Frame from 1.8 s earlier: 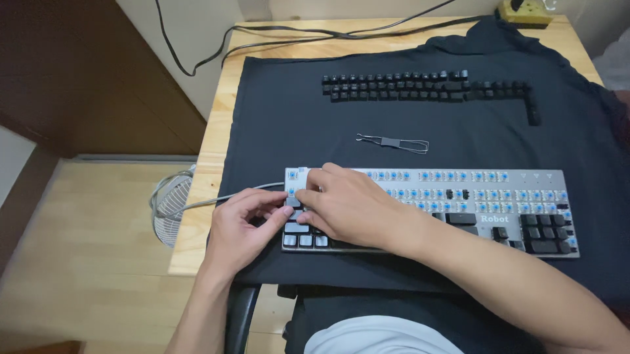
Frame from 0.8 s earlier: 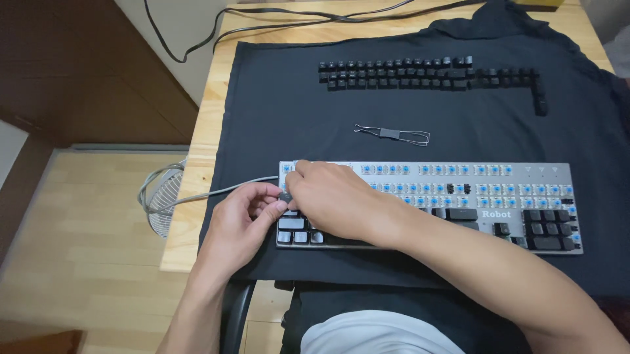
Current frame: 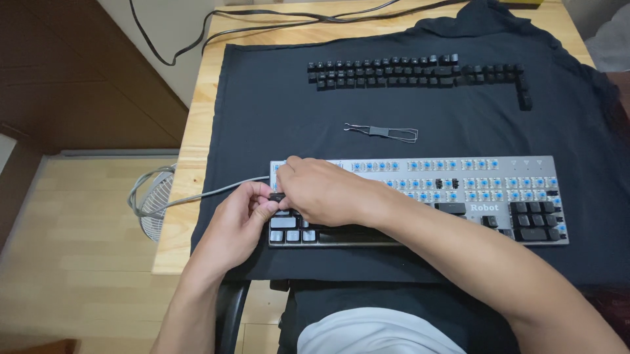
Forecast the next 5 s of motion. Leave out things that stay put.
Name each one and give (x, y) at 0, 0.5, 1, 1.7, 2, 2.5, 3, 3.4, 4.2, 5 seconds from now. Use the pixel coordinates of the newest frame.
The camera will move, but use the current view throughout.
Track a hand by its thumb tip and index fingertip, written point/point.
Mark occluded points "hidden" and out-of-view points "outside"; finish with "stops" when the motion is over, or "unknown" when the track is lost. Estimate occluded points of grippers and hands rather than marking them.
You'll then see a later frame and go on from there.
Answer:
black Tab keycap: (277, 197) (280, 189) (317, 194) (304, 98) (310, 86) stops
left hand: (275, 201)/(273, 198) (279, 199)/(269, 181) (314, 203)/(315, 186) (300, 106)/(299, 94) (309, 91)/(306, 86) (306, 87)/(305, 82) (298, 100)/(293, 90) (286, 191)/(285, 169) (270, 216)/(275, 201) (269, 216)/(273, 210)
right hand: (280, 203)/(293, 191) (283, 196)/(294, 182) (324, 198)/(328, 188) (354, 191)/(349, 161) (354, 194)/(352, 170) (351, 202)/(347, 172) (351, 203)/(345, 173) (330, 220)/(324, 190) (282, 217)/(298, 210) (273, 224)/(296, 202)

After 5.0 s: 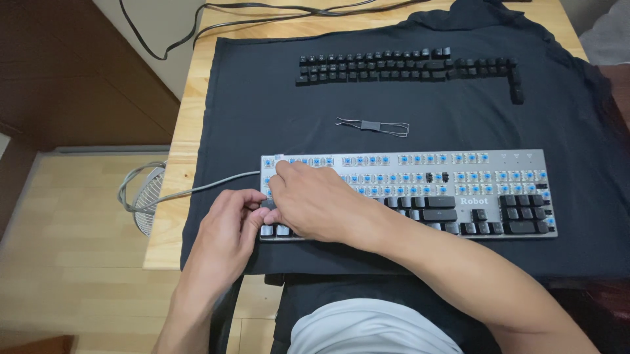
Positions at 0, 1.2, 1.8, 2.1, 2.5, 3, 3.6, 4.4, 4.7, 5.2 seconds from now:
black Caps Lock keycap: (268, 205) (268, 204) (271, 197) (285, 191) (306, 161) (290, 102) (300, 88) stops
left hand: (259, 209)/(263, 203) (255, 208)/(262, 213) (265, 206)/(263, 190) (274, 198)/(278, 188) (298, 165)/(301, 153) (285, 106)/(283, 96) (294, 94)/(294, 82) (304, 112)/(307, 101) (312, 214)/(291, 166) (313, 238)/(295, 201)
right hand: (263, 218)/(287, 195) (265, 214)/(285, 196) (278, 204)/(288, 197) (286, 199)/(292, 191) (311, 171)/(321, 167) (324, 179)/(329, 171) (323, 180)/(328, 170) (321, 185)/(329, 169) (335, 159)/(337, 151) (368, 130)/(372, 123)

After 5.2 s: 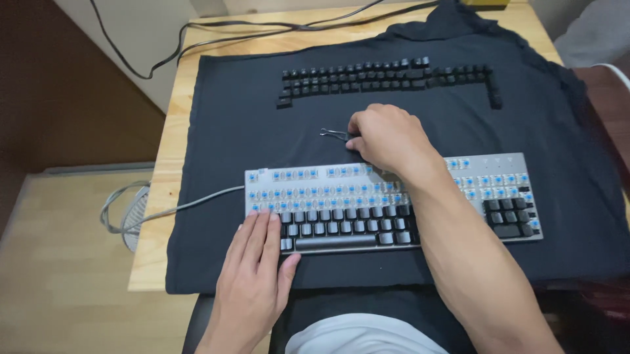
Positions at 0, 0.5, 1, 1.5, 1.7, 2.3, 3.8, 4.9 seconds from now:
wire keycap puller: (351, 137) (337, 125) (284, 170) (268, 195) (268, 200) (265, 209) (266, 216) (259, 218)
left hand: (298, 255)/(278, 218) (288, 256)/(272, 222) (289, 257)/(261, 218) (287, 256)/(256, 215) stops
right hand: (351, 143)/(356, 136) (339, 130)/(340, 123) (277, 181)/(286, 173) (266, 206)/(275, 197) (266, 212)/(274, 201) (267, 219)/(268, 210) (263, 221)/(268, 216) (271, 205)/(262, 204)

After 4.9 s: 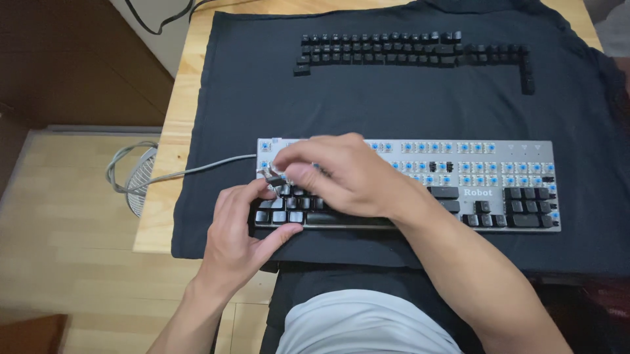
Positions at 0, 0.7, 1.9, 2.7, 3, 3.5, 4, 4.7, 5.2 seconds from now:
small black letter keycap: (278, 204) hidden hidden hidden hidden (275, 193) (271, 196) (276, 195) (300, 161)
wire keycap puller: (277, 181) (282, 174) (289, 184) (281, 190) (281, 188) (296, 181) (301, 218) (297, 218) (321, 185)
left hand: (299, 227)/(266, 183) (298, 228)/(262, 180) (286, 213)/(270, 184) (282, 204)/(270, 197) (282, 208)/(268, 197) (274, 205)/(263, 179) (272, 206)/(264, 188) (271, 208)/(265, 188) (274, 206)/(263, 183)
right hand: (290, 169)/(279, 168) (279, 185)/(283, 179) (280, 194)/(274, 186) (278, 195)/(273, 191) (273, 197)/(273, 190) (278, 186)/(276, 181) (279, 200)/(273, 189) (282, 198)/(279, 187) (305, 169)/(304, 155)

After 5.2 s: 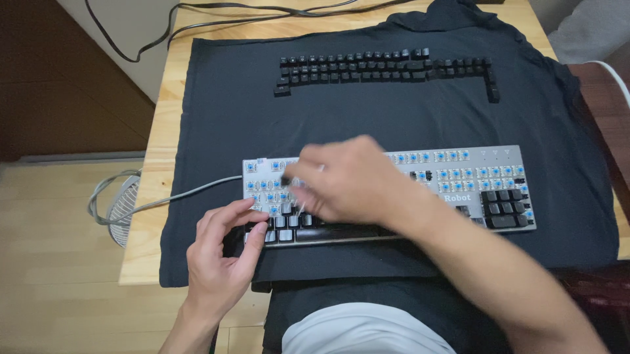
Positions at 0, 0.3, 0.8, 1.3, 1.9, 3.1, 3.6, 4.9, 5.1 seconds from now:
small black letter keycap: (285, 180) (311, 108) (293, 91) stops
wire keycap puller: (307, 202) (323, 110) (300, 89) (300, 84) (302, 109) (295, 183) (284, 199) (288, 205) (310, 183)
left hand: (262, 226)/(250, 204) (261, 226)/(250, 203) (261, 224)/(252, 201) (261, 223)/(252, 200) (285, 228)/(277, 207) (304, 240)/(271, 202) (305, 241)/(271, 200) stops
right hand: (291, 187)/(289, 174) (321, 115)/(319, 104) (302, 95)/(312, 88) (299, 92)/(306, 84) (314, 127)/(296, 109) (288, 200)/(290, 186) (287, 207)/(281, 200) (288, 209)/(283, 205) (295, 192)/(281, 193)

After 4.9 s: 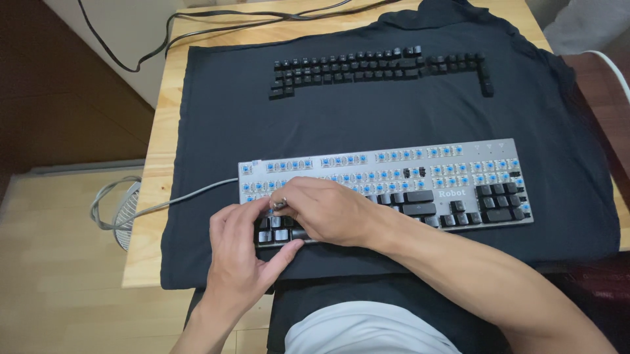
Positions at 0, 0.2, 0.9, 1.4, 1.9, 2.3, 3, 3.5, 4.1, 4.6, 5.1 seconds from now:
small black letter keycap: hidden hidden hidden hidden hidden hidden (272, 223) (274, 221) (306, 135) (297, 89) (293, 91)
wire keycap puller: (280, 206) (300, 184) (280, 214) (276, 215) (278, 211) (306, 230) (295, 229) (297, 228) (315, 136) (297, 88) (305, 66)
left hand: (299, 242)/(267, 202) (299, 242)/(268, 201) (275, 230)/(262, 221) (279, 231)/(263, 226) (275, 232)/(261, 218) (273, 230)/(266, 216) (267, 229)/(264, 215) (269, 229)/(266, 212) (269, 231)/(262, 207) (265, 228)/(254, 204) (269, 230)/(260, 207)
right hand: (280, 210)/(275, 206) (285, 193)/(272, 194) (275, 219)/(268, 218) (280, 219)/(272, 220) (273, 218)/(274, 215) (313, 199)/(288, 215) (286, 220)/(273, 215) (281, 219)/(278, 215) (306, 140)/(304, 130) (303, 95)/(304, 92) (297, 80)/(313, 69)

